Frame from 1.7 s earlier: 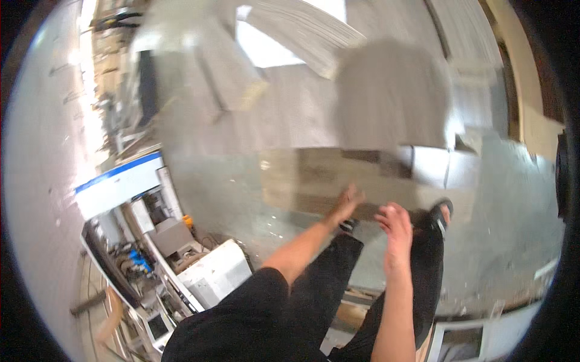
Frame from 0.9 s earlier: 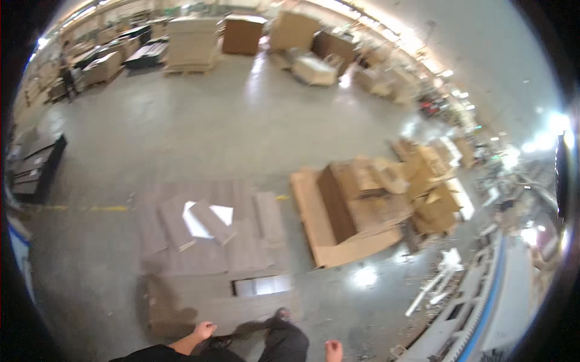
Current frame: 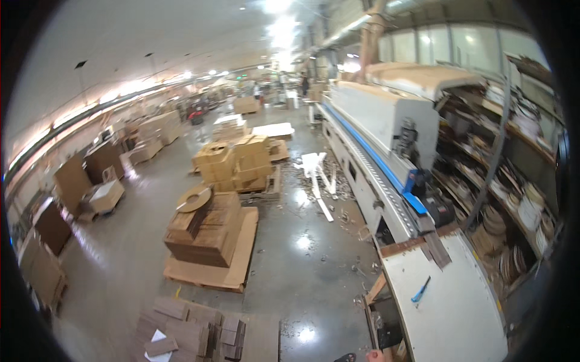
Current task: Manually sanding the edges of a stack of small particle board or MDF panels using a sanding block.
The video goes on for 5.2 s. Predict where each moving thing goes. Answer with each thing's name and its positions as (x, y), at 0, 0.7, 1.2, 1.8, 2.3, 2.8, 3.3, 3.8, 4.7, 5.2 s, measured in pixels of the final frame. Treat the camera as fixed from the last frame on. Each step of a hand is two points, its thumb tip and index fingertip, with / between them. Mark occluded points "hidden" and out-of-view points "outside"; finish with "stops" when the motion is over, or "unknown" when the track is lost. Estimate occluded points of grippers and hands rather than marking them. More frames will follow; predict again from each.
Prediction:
stack of small particle board panels: (440, 255) (440, 255) (440, 255) (440, 256) (442, 262) (441, 268) (431, 322) (432, 316) (442, 312) (442, 312)
small gray-brown particle board panels: (425, 224) (425, 224) (425, 224) (425, 224) (425, 224) (425, 224) (425, 224) (425, 224) (438, 260) (426, 256)
left hand: (251, 352)/(251, 354) (338, 291)/(335, 289) (410, 247)/(422, 234) (427, 250)/(446, 244) (431, 265)/(453, 259) (429, 273)/(449, 265) (414, 320)/(442, 318) (412, 320)/(440, 310) (434, 277)/(447, 258) (419, 259)/(437, 251)
right hand: (368, 354)/(371, 352) (427, 346)/(429, 346) (417, 354)/(421, 355) (308, 358)/outside (321, 351)/(320, 355) (320, 353)/(319, 357) (420, 333)/(423, 337) (428, 328)/(428, 332) outside outside

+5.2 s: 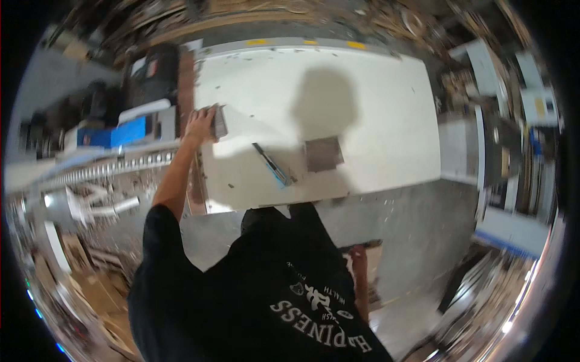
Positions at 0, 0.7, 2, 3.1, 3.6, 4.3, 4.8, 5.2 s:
stack of small particle board panels: (323, 154) (323, 154) (323, 154) (315, 154) (332, 185) (338, 197) (328, 193) (324, 194)
small gray-brown particle board panels: (213, 123) (335, 154) hidden hidden hidden hidden hidden hidden
left hand: (215, 141)/(213, 104) (334, 175)/(336, 138) (317, 157)/(313, 117) (318, 154)/(309, 140) (330, 190)/(311, 195) (346, 200)/(321, 207) (334, 194)/(307, 204) (333, 198)/(305, 212)
right hand: (349, 251)/(351, 248) (333, 259)/(340, 252) (338, 217)/(356, 205) (309, 156)/(315, 158) (335, 187)/(334, 170) (343, 192)/(330, 181) (335, 187)/(311, 176) (333, 186)/(310, 173)

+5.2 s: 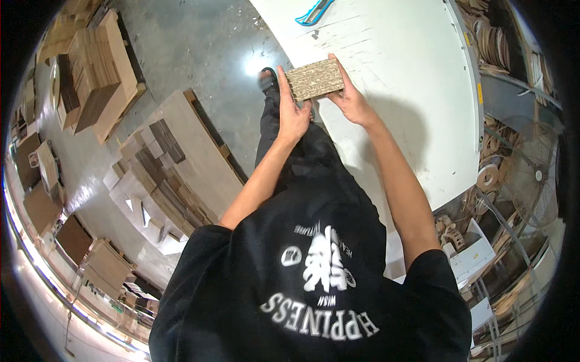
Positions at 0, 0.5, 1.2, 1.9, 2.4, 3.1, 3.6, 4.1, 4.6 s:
blue utility knife: (314, 12) (314, 12) (314, 12) (328, 1) (278, 85) (279, 68) (280, 62) (286, 59) (297, 116)
left hand: (310, 100)/(276, 67) (299, 98)/(287, 70) (297, 100)/(289, 71) (332, 9)/outside (269, 79)/(279, 84) (274, 66)/(287, 67) (289, 67)/(282, 71) (291, 62)/(292, 68) (298, 125)/(288, 113)
right hand: (326, 93)/(333, 55) (332, 92)/(332, 56) (313, 95)/(304, 62) (312, 85)/(308, 68) (309, 88)/(306, 67) (314, 83)/(302, 69) (314, 83)/(304, 72) (316, 89)/(308, 70) (318, 95)/(307, 67)

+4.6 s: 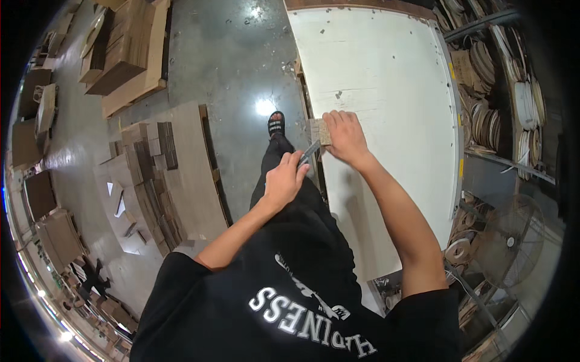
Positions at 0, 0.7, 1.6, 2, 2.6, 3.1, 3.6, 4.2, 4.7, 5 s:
blue utility knife: (305, 157) (310, 158) (304, 139) (272, 93) (312, 136) (309, 166) (297, 145) (294, 143) (286, 143) (294, 151)
stack of small particle board panels: (324, 131) (323, 131) (324, 131) (325, 133) (332, 157) (342, 158) (329, 150) (338, 145) stops
left hand: (305, 163)/(299, 152) (313, 168)/(307, 147) (307, 145)/(301, 130) (279, 103)/(267, 95) (327, 162)/(318, 136) (333, 145)/(330, 153) (309, 127)/(311, 130) (307, 126)/(308, 134) (294, 136)/(290, 141) (294, 139)/(294, 143)
right hand: (327, 144)/(326, 119) (329, 143)/(326, 117) (326, 144)/(326, 117) (326, 145)/(326, 118) (330, 172)/(336, 130) (339, 175)/(337, 162) (334, 167)/(344, 140) (336, 162)/(353, 136) (340, 157)/(349, 134) (341, 156)/(350, 133)

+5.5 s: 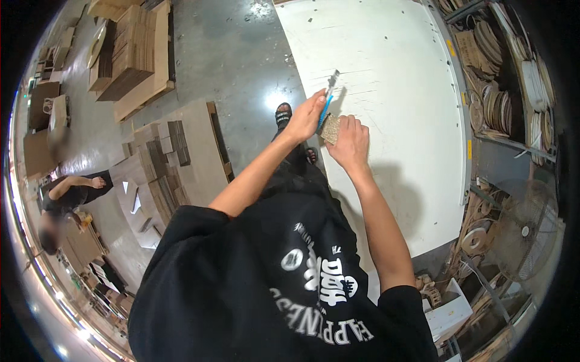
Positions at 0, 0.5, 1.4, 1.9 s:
blue utility knife: (326, 101) (336, 103) (326, 108) (317, 144)
left hand: (322, 97)/(324, 91) (329, 106)/(327, 104) (326, 115)/(325, 108) (314, 152)/(312, 131)

